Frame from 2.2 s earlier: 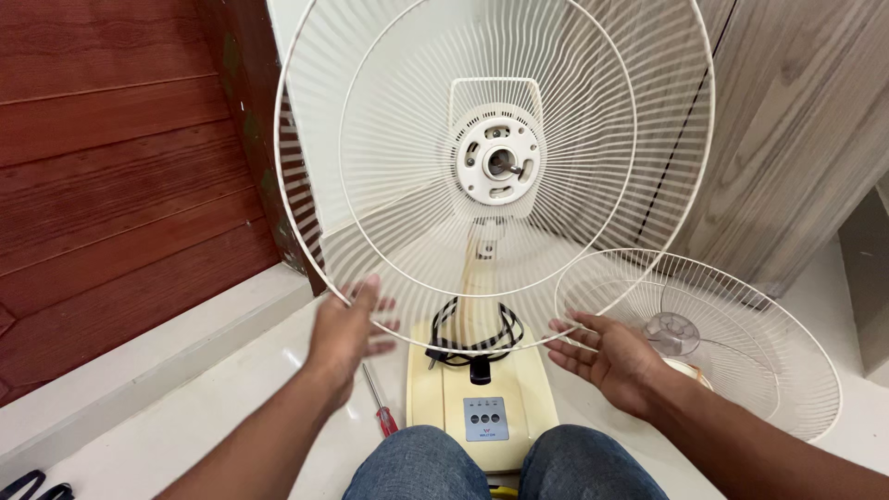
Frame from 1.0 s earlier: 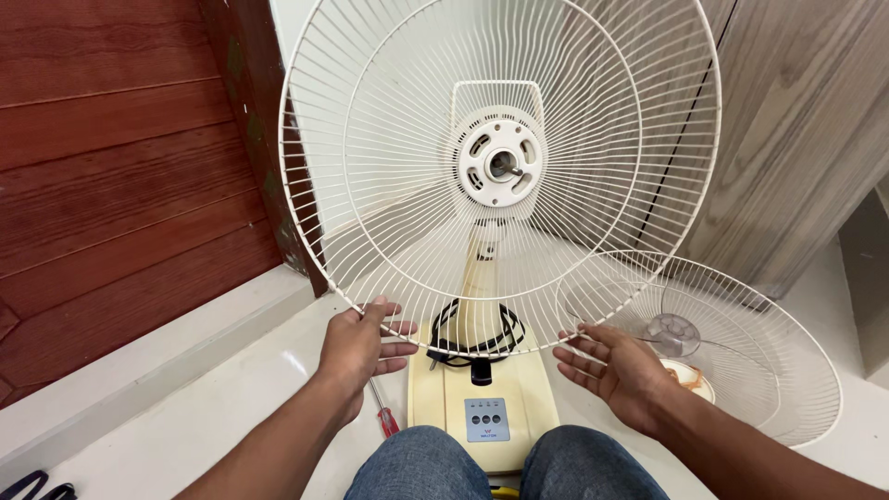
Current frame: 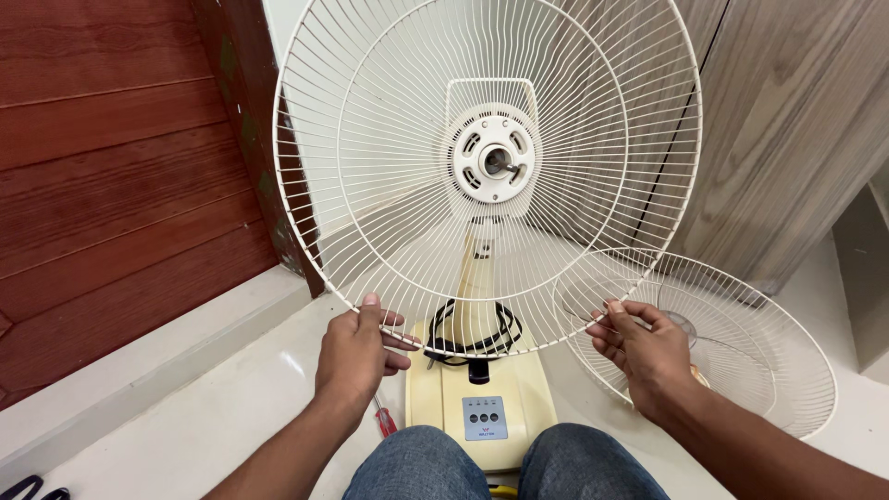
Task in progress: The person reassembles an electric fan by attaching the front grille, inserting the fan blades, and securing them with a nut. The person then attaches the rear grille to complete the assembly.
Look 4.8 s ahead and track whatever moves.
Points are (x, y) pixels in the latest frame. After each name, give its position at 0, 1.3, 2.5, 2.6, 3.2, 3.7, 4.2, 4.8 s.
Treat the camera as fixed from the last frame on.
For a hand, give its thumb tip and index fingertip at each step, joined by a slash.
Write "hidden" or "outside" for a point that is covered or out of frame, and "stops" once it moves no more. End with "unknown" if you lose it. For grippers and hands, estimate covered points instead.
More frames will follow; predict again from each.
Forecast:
white wire rear grille with handle: (493, 160) (496, 158) (487, 132) (492, 134) (496, 130) (500, 132) (506, 145) (502, 177)
left hand: (370, 294)/(401, 327) (323, 206)/(319, 209) (310, 119)/(319, 122) (312, 121)/(321, 121) (313, 117)/(326, 120) (316, 119)/(322, 125) (342, 155)/(339, 161) (472, 337)/(433, 308)
right hand: (614, 306)/(611, 308) (638, 254)/(626, 259) (653, 181)/(642, 194) (655, 184)/(644, 194) (660, 187)/(651, 197) (664, 188)/(654, 193) (661, 233)/(643, 247) (577, 352)/(561, 347)

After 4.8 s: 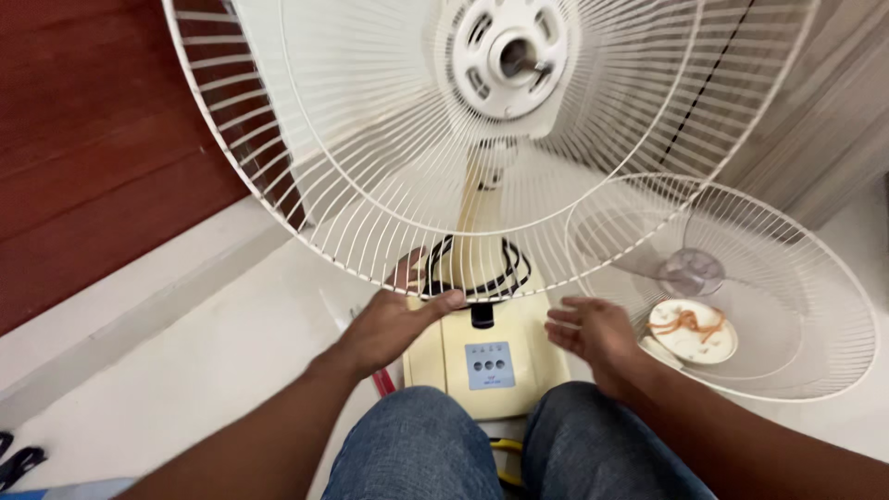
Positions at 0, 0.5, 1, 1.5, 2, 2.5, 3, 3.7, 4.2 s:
white wire front grille: (720, 287) (720, 287) (720, 287) (720, 287) (720, 287) (720, 287) (728, 310) (723, 363) (735, 378)
clear plastic fan blade: (690, 274) (690, 274) (690, 274) (690, 274) (690, 274) (690, 274) (690, 274) (690, 274) (704, 339)
left hand: (458, 300)/(414, 256) (486, 406)/(429, 319) (479, 399)/(430, 317) (470, 373)/(439, 333) (457, 285)/(455, 295) (494, 169)/(515, 191) (559, 229)/(576, 259) (538, 228)/(556, 256) (525, 233)/(544, 258)
right hand: (579, 307)/(561, 298) (504, 413)/(534, 315) (505, 409)/(532, 310) (515, 339)/(532, 319) (552, 281)/(545, 289) (629, 328)/(624, 334) (680, 394)/(678, 384) (677, 422)/(694, 450) (660, 343)/(639, 353)

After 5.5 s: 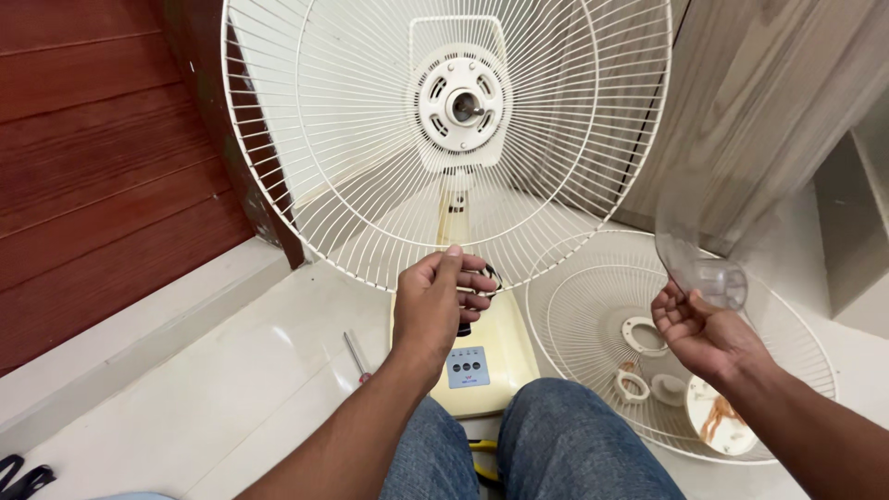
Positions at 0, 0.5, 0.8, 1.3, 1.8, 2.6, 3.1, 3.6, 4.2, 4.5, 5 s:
clear plastic fan blade: (715, 283) (752, 256) (766, 234) (766, 291) (659, 309) (640, 310) stops
white plastic ring nut: (631, 386) (631, 386) (631, 386) (631, 386) (631, 386) (607, 379) (479, 207) (473, 90) (456, 71) (454, 86) (455, 85)
left hand: (454, 249)/(484, 268) (461, 244)/(495, 261) (449, 239)/(483, 256) (467, 283)/(491, 298) (486, 322)/(508, 338) (464, 316)/(490, 326) (469, 198)/(474, 201) (454, 87)/(461, 82) (497, 155)/(492, 96) (509, 187)/(509, 118) (521, 183)/(515, 124)
right hand: (699, 288)/(675, 282) (715, 272)/(692, 268) (726, 264)/(707, 272) (733, 325)/(700, 337) (660, 364)/(646, 365) (615, 378)/(622, 389) (502, 236)/(493, 212) (493, 107)/(495, 70) (492, 106)/(486, 82) (487, 123)/(488, 103) (492, 135)/(484, 129)

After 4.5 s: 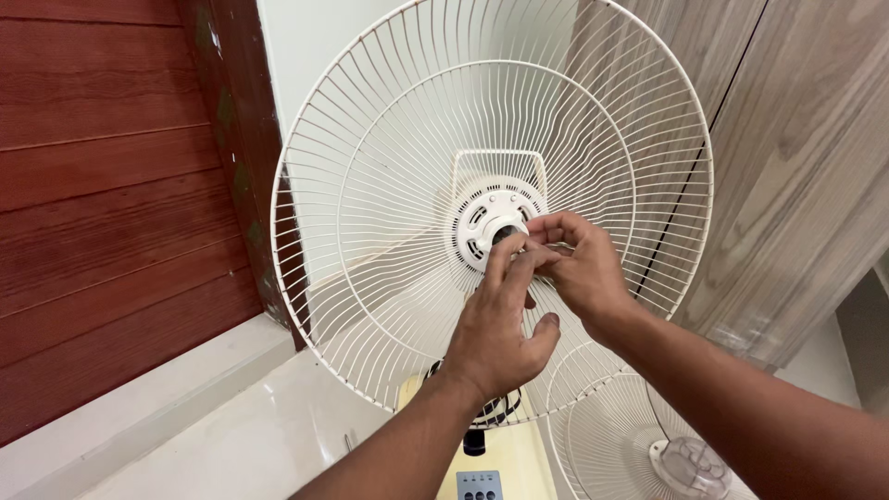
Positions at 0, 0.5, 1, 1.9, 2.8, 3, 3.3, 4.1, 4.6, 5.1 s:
white plastic ring nut: (507, 233) (506, 232) (508, 233) (507, 244) (508, 251) (507, 249) (504, 247) (503, 253) stops
left hand: (551, 324)/(554, 259) (564, 322)/(558, 263) (556, 328)/(559, 282) (546, 328)/(551, 290) (551, 347)/(549, 282) (549, 348)/(543, 282) (547, 346)/(539, 295) (546, 344)/(535, 333) stops
right hand: (528, 251)/(528, 232) (531, 260)/(523, 253) (534, 279)/(546, 239) (545, 297)/(525, 261) (537, 285)/(530, 265) (530, 273)/(532, 260) (528, 262)/(525, 259) (515, 280)/(510, 281) (515, 284)/(510, 283) (527, 266)/(533, 246)

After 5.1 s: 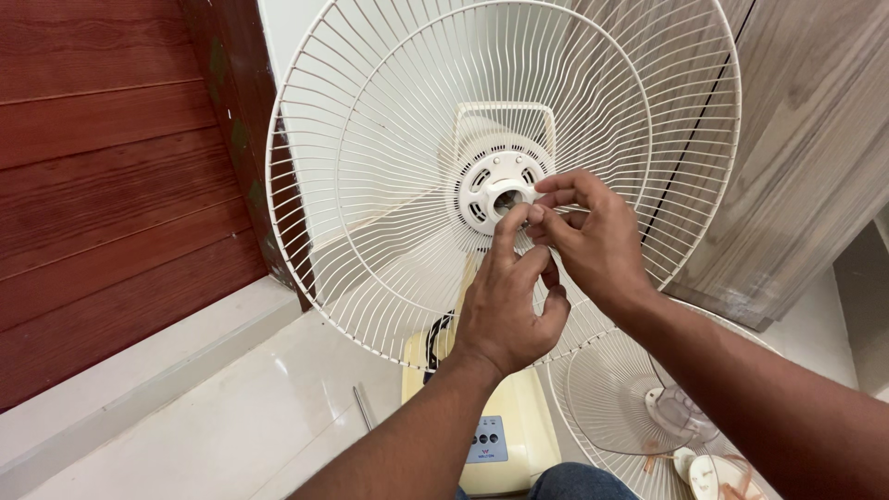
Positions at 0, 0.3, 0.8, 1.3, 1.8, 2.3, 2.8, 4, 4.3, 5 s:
white plastic ring nut: (508, 200) (507, 200) (511, 196) (511, 192) (518, 195) (512, 194) (523, 208) stops
left hand: (554, 294)/(546, 281) (552, 293)/(547, 280) (569, 280)/(562, 273) (523, 221)/(490, 201) (540, 208)/(510, 184) (537, 223)/(547, 209) (566, 293)/(582, 277) (592, 314)/(587, 262) (592, 306)/(586, 259) (597, 304)/(588, 258)
right hand: (533, 209)/(540, 189) (533, 206)/(539, 201) (534, 201)/(535, 193) (528, 199)/(529, 201) (518, 230)/(506, 240) (554, 216)/(522, 225) (595, 227)/(580, 221) (546, 223)/(564, 204) (545, 229)/(540, 266) (545, 229)/(536, 271)

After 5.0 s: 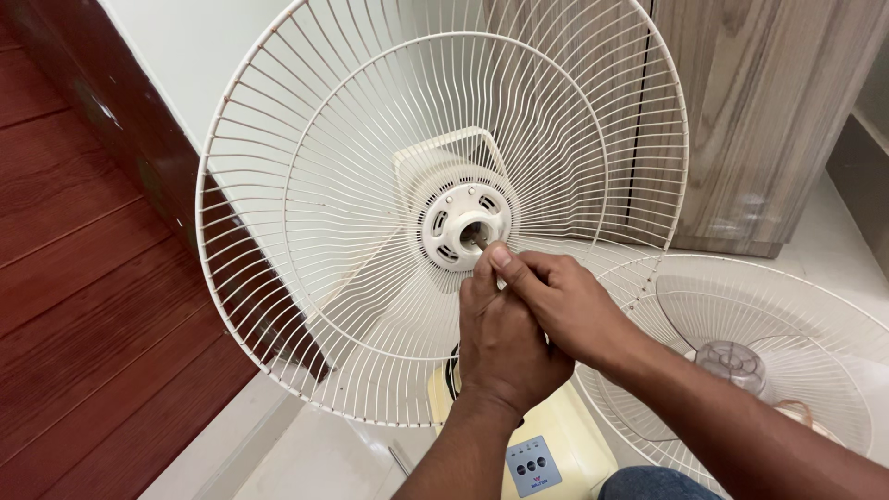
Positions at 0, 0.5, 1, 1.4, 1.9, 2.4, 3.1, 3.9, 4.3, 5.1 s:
white plastic ring nut: (474, 233) (472, 232) (470, 230) (463, 226) (459, 222) (458, 220) (458, 218) (460, 220) (460, 219) (454, 205)
left hand: (570, 316)/(548, 272) (574, 316)/(549, 273) (570, 320)/(550, 281) (537, 315)/(538, 303) (533, 304)/(535, 302) (530, 308)/(528, 300) (536, 299)/(536, 289) (537, 305)/(534, 303) (536, 302)/(539, 301) (447, 256)/(454, 249)
right hand: (497, 256)/(506, 292) (494, 255)/(507, 293) (497, 250)/(503, 220) (455, 200)/(497, 212) (451, 212)/(493, 245) (479, 203)/(458, 262) (475, 195)/(478, 249) (486, 202)/(460, 259) (464, 175)/(504, 223) (482, 190)/(483, 223)

